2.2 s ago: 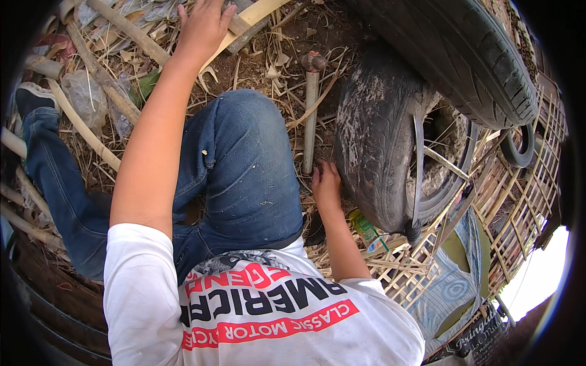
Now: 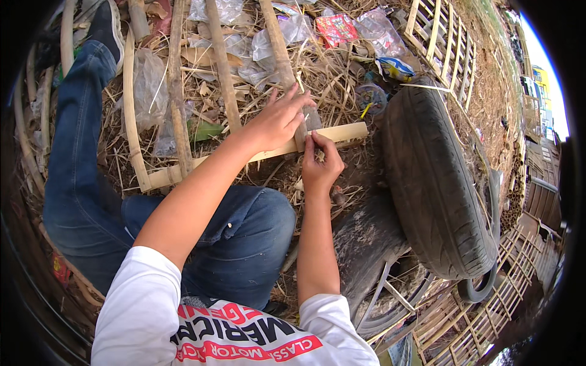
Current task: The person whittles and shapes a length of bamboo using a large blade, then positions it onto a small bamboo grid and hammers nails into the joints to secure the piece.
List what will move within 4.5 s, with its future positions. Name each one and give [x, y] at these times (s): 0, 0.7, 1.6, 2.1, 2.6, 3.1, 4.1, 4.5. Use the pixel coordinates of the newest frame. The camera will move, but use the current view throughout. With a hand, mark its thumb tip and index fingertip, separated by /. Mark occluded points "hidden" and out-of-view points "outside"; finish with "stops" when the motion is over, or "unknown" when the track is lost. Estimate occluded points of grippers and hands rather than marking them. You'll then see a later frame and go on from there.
left hand: [304, 114]/[308, 100] [294, 161]/[302, 128] [295, 157]/[303, 126] [243, 146]/[252, 87] [163, 127]/[162, 97] [291, 161]/[306, 117] [298, 157]/[306, 123] [303, 152]/[302, 132]

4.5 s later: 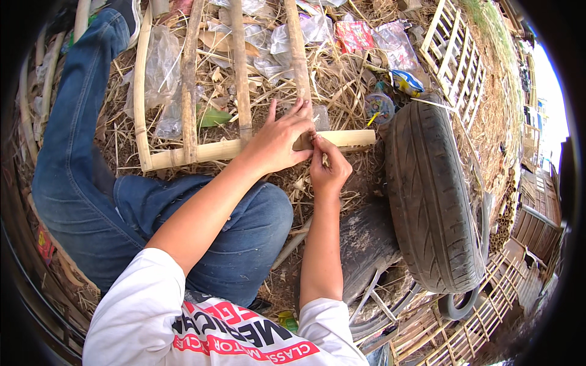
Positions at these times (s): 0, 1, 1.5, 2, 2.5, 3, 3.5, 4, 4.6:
ball-peen hammer: [298, 240] [298, 240] [315, 227] [343, 209] [328, 192] [324, 192] [321, 189] [318, 195] [329, 198]
left hand: [308, 151]/[310, 131] [314, 142]/[308, 136] [315, 140]/[308, 134] [315, 140]/[310, 134] [315, 141]/[313, 133] [314, 142]/[314, 133] [316, 142]/[315, 133] stops
right hand: [319, 142]/[319, 140] [316, 208]/[328, 202] [295, 232]/[307, 232] [329, 223]/[329, 224] [329, 211]/[332, 213] [332, 211]/[337, 212] [333, 212]/[338, 213] [335, 213]/[339, 216] [338, 215]/[341, 217]

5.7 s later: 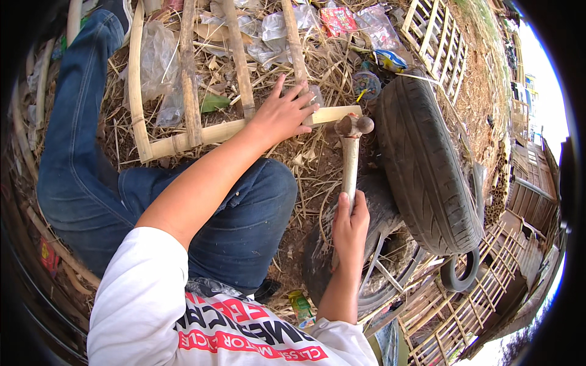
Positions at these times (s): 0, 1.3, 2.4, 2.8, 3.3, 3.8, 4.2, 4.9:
ball-peen hammer: [350, 172] [343, 154] [345, 155] [349, 161] [349, 157] [348, 153] [362, 152] [361, 160]
small bamboo grid with four slats: [223, 71] [224, 74] [228, 78] stops
left hand: [309, 129]/[318, 105] [311, 129]/[313, 108] [311, 143]/[314, 107] [316, 134]/[319, 105] stops
right hand: [345, 193]/[342, 200] [341, 177]/[345, 179] [342, 175]/[345, 180] [344, 180]/[343, 187] [346, 178]/[349, 183] [349, 169]/[351, 178] [349, 172]/[350, 180] [357, 181]/[354, 187]

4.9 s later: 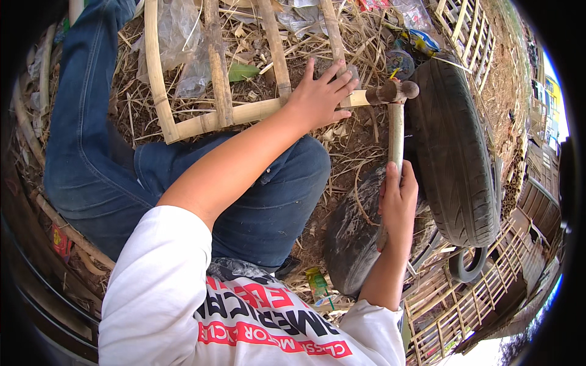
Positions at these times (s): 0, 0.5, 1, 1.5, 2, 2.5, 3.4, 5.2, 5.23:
ball-peen hammer: [396, 142] [388, 135] [381, 136] [402, 141] [385, 143] [384, 147] [401, 154] [378, 121] [379, 121]
small bamboo grid with four slats: [256, 50] [257, 52] [257, 54] [257, 54] [260, 54] [262, 57] [266, 60] [255, 28] [251, 29]
left hand: [348, 109]/[357, 81] [349, 111]/[357, 85] [351, 116]/[352, 88] [348, 117]/[355, 84] [342, 121]/[355, 87] [341, 121]/[357, 89] [342, 122]/[361, 89] [326, 111]/[353, 67] [326, 110]/[353, 67]
right hand: [391, 163]/[387, 169] [389, 154]/[390, 155] [386, 159]/[387, 158] [395, 164]/[391, 163] [382, 164]/[382, 164] [385, 163]/[384, 163] [394, 170]/[388, 171] [355, 118]/[367, 122] [357, 119]/[368, 122]

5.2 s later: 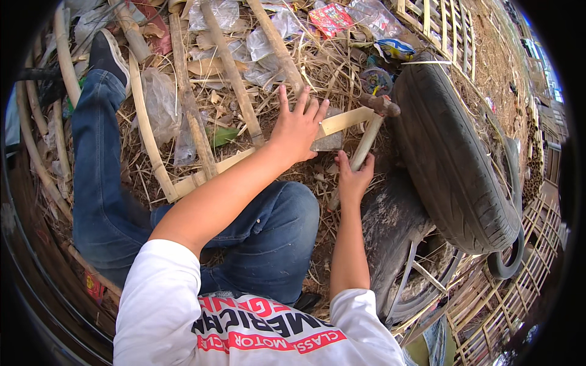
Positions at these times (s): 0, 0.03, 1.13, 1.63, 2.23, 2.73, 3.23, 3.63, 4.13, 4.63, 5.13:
ball-peen hammer: [364, 146] [365, 147] [348, 143] [340, 138] [362, 136] [365, 140] [360, 143] [351, 150] [379, 147] [360, 155] [352, 166]
small bamboo grid with four slats: [224, 91] [222, 93] [229, 98] [230, 100] [235, 104] [240, 107] [242, 113] [244, 116] [246, 115] [244, 113] [240, 111]
left hand: [311, 151]/[323, 101] [311, 151]/[323, 101] [300, 148]/[319, 97] [299, 147]/[317, 99] [301, 150]/[320, 104] [303, 149]/[323, 102] [302, 145]/[321, 99] [306, 153]/[326, 107] [308, 158]/[327, 108] stops
right hand: [340, 150]/[355, 150] [343, 152]/[356, 151] [364, 169]/[371, 167] [363, 161]/[371, 158] [378, 162]/[383, 165] [381, 164]/[388, 167] [380, 163]/[383, 169] [365, 173]/[374, 172] [383, 173]/[392, 170] [376, 175]/[384, 173] [365, 191]/[374, 183]

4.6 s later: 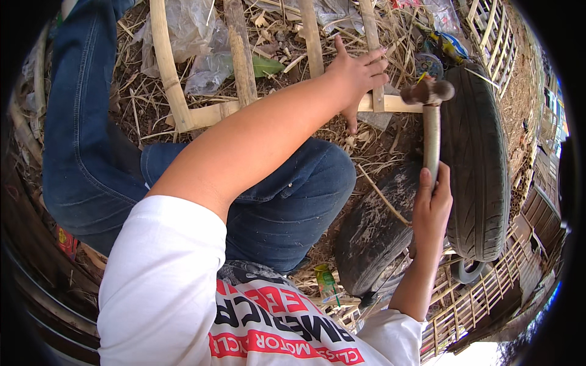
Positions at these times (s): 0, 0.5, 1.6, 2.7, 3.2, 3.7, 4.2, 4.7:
ball-peen hammer: [431, 146] [424, 156] [420, 173] [352, 186] [352, 178] [349, 185] [332, 221] [332, 221]
small bamboo grid with four slats: [286, 48] [283, 44] [277, 31] hidden outside [254, 38] [256, 38] [264, 36]
left hand: [348, 124]/[381, 76] [348, 124]/[382, 74] [337, 115]/[382, 72] unknown
right hand: [428, 167]/[429, 165] [416, 180]/[422, 173] [406, 189]/[412, 182] [342, 186]/[340, 181] [342, 181]/[340, 177] [331, 188]/[347, 184] [366, 112]/[386, 103] [346, 68]/[363, 61]

